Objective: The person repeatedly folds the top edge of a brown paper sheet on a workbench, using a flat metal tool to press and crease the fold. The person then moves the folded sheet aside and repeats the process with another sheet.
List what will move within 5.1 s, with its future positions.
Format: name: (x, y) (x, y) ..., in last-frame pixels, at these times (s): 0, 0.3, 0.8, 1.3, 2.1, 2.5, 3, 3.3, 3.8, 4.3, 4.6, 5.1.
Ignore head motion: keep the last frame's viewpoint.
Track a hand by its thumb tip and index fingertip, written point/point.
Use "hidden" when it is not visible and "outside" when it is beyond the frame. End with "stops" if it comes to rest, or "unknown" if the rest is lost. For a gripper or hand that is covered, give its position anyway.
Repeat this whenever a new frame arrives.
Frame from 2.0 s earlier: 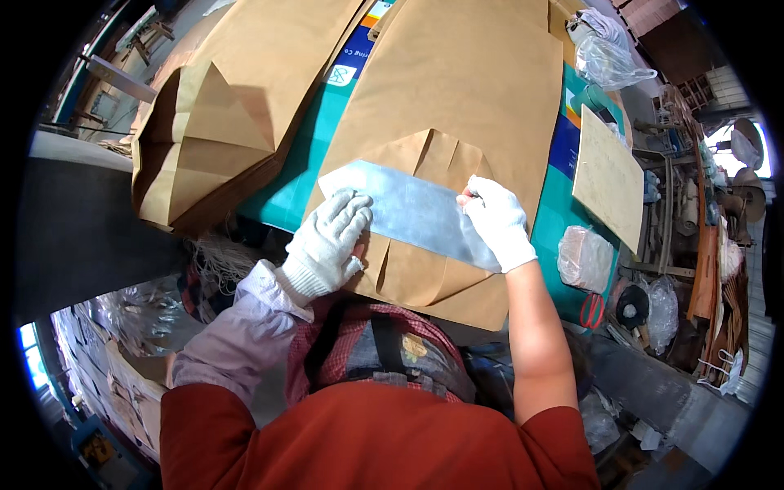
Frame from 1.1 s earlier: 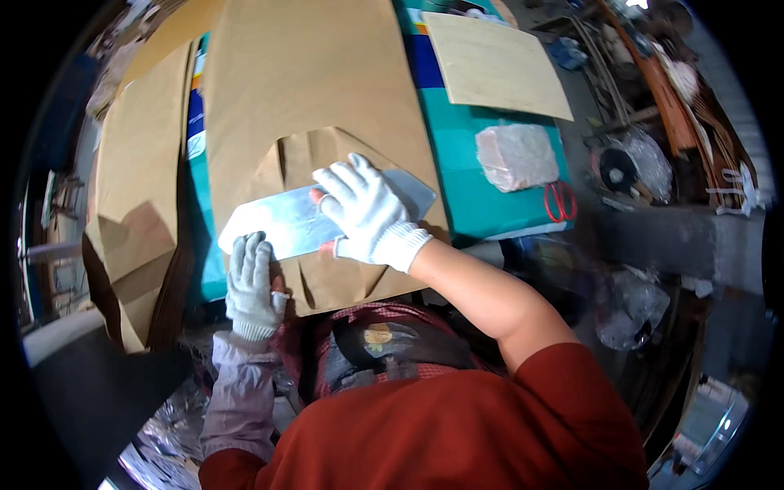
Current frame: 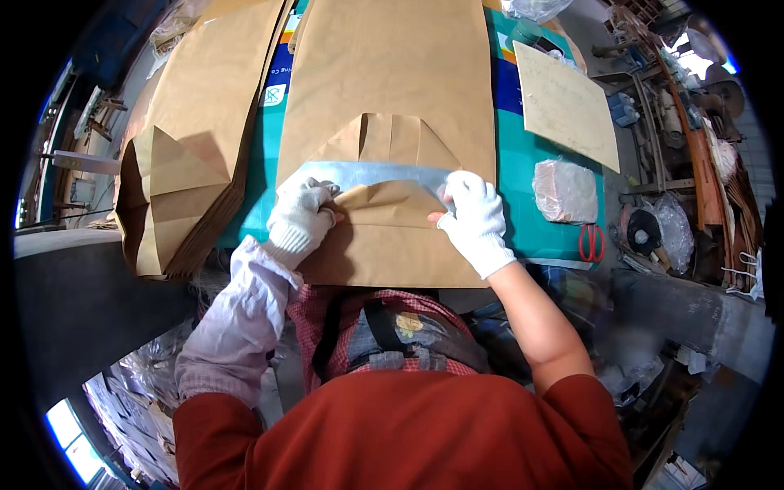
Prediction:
flat pointed metal plate: (386, 174) (389, 163) (475, 195) (382, 166) (438, 96) stops
brown paper bag sheet: (390, 96) (391, 84) (388, 98) (390, 91) (228, 104) (215, 117) (216, 115) (212, 102) stops
brown paper bag sheet: hidden hidden hidden hidden (206, 104) (206, 104) (206, 104) (206, 104) (418, 124) (408, 119) (408, 119) (392, 84)
left hand: (331, 218)/(330, 198) (345, 176)/(328, 131) (376, 231)/(394, 171) (303, 195)/(289, 178) (113, 149)/(119, 141) (136, 200)/(136, 202) (113, 206)/(107, 195) (183, 224)/(178, 180) (301, 200)/(311, 166) (285, 203)/(303, 175) (279, 209)/(299, 180) (288, 172)/(283, 179)
right hand: (437, 222)/(449, 195) (426, 184)/(458, 155) (402, 233)/(410, 178) (443, 167)/(466, 143) (311, 225)/(283, 168) (242, 199)/(226, 178) (265, 212)/(255, 181) (416, 187)/(431, 154) (497, 199)/(494, 201) (500, 209)/(499, 188) (490, 200)/(498, 182) (484, 186)/(495, 193)

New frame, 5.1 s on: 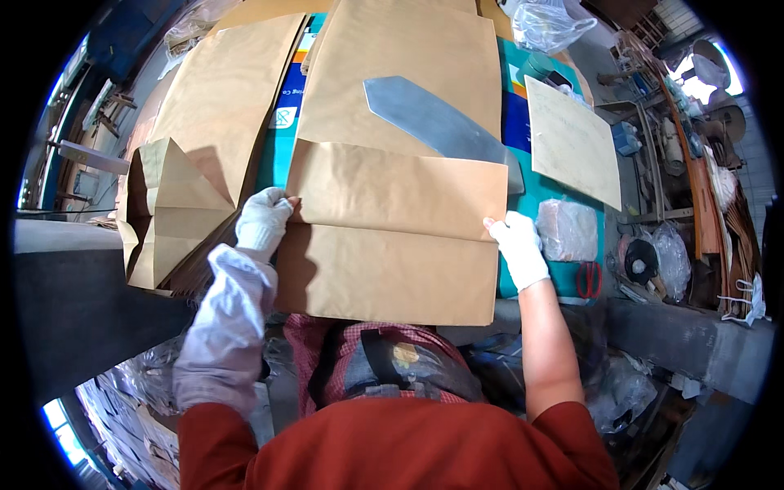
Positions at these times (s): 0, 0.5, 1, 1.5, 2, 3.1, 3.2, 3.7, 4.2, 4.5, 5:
brown paper bag sheet: (402, 129) (367, 121) (398, 123) (408, 120) (435, 114) (477, 183) (471, 174) (443, 156) (430, 150) (398, 148) (387, 161)
left hand: (292, 199)/(286, 206) (297, 190)/(291, 200) (301, 186)/(289, 171) (325, 224)/(310, 172) (354, 194)/(358, 148) (403, 283)/(416, 263) (435, 270)/(441, 250) (401, 196)/(407, 156) (271, 180)/(300, 170) (323, 242)/(323, 197) (330, 243)/(329, 199)
right hand: (486, 224)/(496, 230) (490, 225)/(502, 219) (431, 224)/(441, 184) (450, 222)/(468, 184) (461, 255)/(474, 223) (531, 242)/(484, 215) (524, 233)/(483, 209) (439, 250)/(452, 211) (421, 242)/(440, 201) (411, 222)/(430, 180) (355, 275)/(356, 271)

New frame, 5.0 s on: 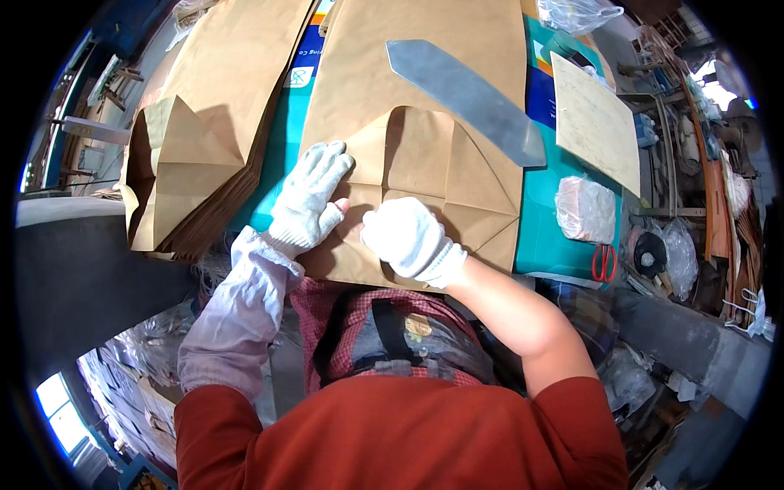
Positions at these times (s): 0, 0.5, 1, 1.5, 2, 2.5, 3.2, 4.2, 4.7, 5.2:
flat pointed metal plate: (469, 98) (469, 98) (443, 91) (399, 194) (404, 194) (403, 197) (415, 167) (395, 192) (477, 103) (477, 103)
brown paper bag sheet: (423, 100) (409, 103) (408, 102) (410, 91) (418, 92) (421, 91) (421, 83) (418, 85) (413, 104) (205, 77)
left hand: (343, 205)/(343, 160) (365, 219)/(350, 158) (408, 190)/(397, 136) (340, 243)/(346, 199) (330, 245)/(339, 198) (325, 247)/(344, 204) (358, 188)/(345, 140) (322, 187)/(307, 160) (294, 166)/(293, 166) (106, 165)/(108, 164)
right hand: (368, 238)/(369, 234) (429, 162)/(430, 134) (509, 112)/(513, 107) (452, 175)/(462, 175) (425, 204)/(429, 174) (415, 206)/(419, 180) (453, 207)/(481, 176) (453, 208)/(479, 175) (481, 209)/(495, 186) (240, 135)/(236, 123)

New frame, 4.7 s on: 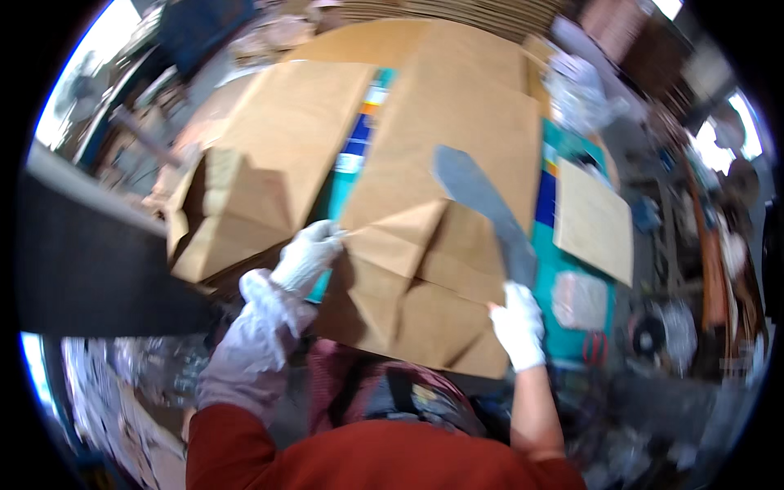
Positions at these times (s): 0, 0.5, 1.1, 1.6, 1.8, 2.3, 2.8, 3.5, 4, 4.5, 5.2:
brown paper bag sheet: (447, 202) (270, 131) (290, 146) stops
brown paper bag sheet: hidden (425, 200) (425, 200) (459, 225) (459, 224) (458, 193) (446, 189) (459, 196) (461, 194) (469, 201) (474, 224)
left hand: (342, 240)/(340, 239) (161, 174)/(162, 174) (181, 226)/(183, 190) (366, 266)/(381, 241) (351, 260)/(369, 241) (344, 236)/(341, 238) (357, 225)/(344, 235) (417, 284)/(426, 231) (416, 226)/(421, 187) (406, 256)/(421, 216) (411, 338)/(422, 320)
right hand: (493, 300)/(507, 281) (300, 199)/(296, 186) (462, 294)/(481, 263) (519, 297)/(517, 297) (518, 296)/(521, 289) (512, 286)/(520, 296) (516, 285)/(530, 278) (447, 276)/(460, 240) (495, 295)/(510, 270) (446, 281)/(465, 246) (545, 311)/(509, 286)

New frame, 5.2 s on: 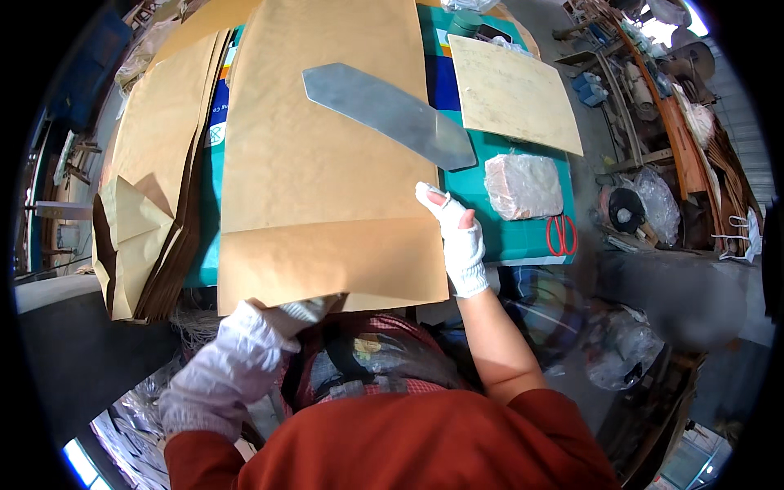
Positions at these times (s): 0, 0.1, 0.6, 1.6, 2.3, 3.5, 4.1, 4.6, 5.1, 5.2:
flat pointed metal plate: (391, 113) (391, 113) (391, 113) (391, 113) (382, 104) (318, 225) (326, 220) (327, 225) (324, 215) (327, 210)
brown paper bag sheet: (331, 141) (321, 139) (325, 131) (317, 130) (311, 131) (295, 122) (321, 120) (331, 120) (315, 114) (318, 115)
left hand: (333, 288)/(339, 265) (355, 280)/(363, 260) (332, 202)/(336, 165) (268, 239)/(257, 196) (302, 249)/(289, 191) (279, 281)/(273, 242) (268, 279)/(264, 242) (265, 287)/(266, 245) (278, 254)/(280, 241) (284, 250)/(278, 237)
right hand: (471, 209)/(422, 192) (467, 205)/(421, 187) (378, 226)/(388, 183) (343, 199)/(356, 156) (397, 132)/(427, 102) (350, 189)/(357, 184) (331, 247)/(325, 199) (327, 247)/(327, 201) (393, 247)/(388, 229) (388, 242)/(393, 216)

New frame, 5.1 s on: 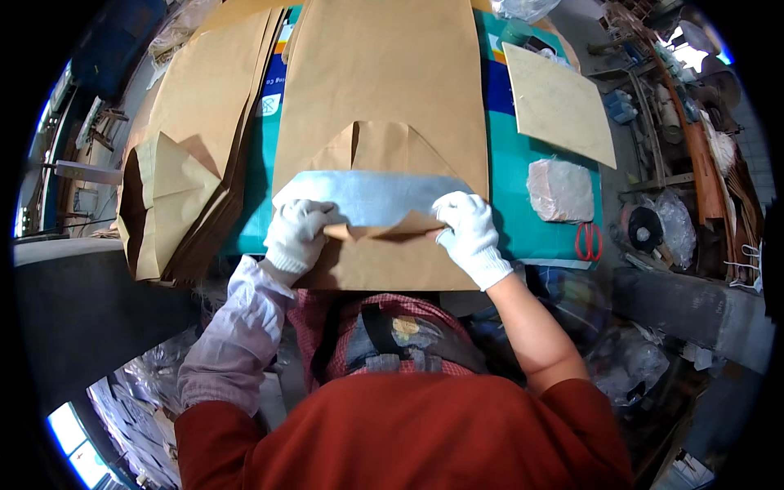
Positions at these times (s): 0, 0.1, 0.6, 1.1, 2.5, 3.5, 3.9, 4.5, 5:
flat pointed metal plate: (377, 196) (380, 191) (387, 173) hidden (448, 101) stops
brown paper bag sheet: (382, 98) (384, 99) (386, 93) (387, 99) (220, 130) (208, 112) stops
brown paper bag sheet: hidden hidden hidden hidden (372, 107) (391, 136) (383, 128) (383, 96) (379, 100)
left hand: (326, 228)/(330, 216) (332, 224)/(328, 212) (345, 188)/(338, 162) (352, 210)/(345, 165) (144, 223)/(145, 222) (299, 200)/(304, 164) (272, 208)/(293, 182) (291, 178)/(283, 188) (294, 174)/(282, 175)
right hand: (438, 235)/(436, 217) (433, 230)/(442, 206) (420, 190)/(441, 175) (416, 210)/(427, 172) (248, 202)/(243, 185) (488, 201)/(491, 198) (481, 204)/(484, 193) (482, 191)/(496, 199) (425, 192)/(433, 151)

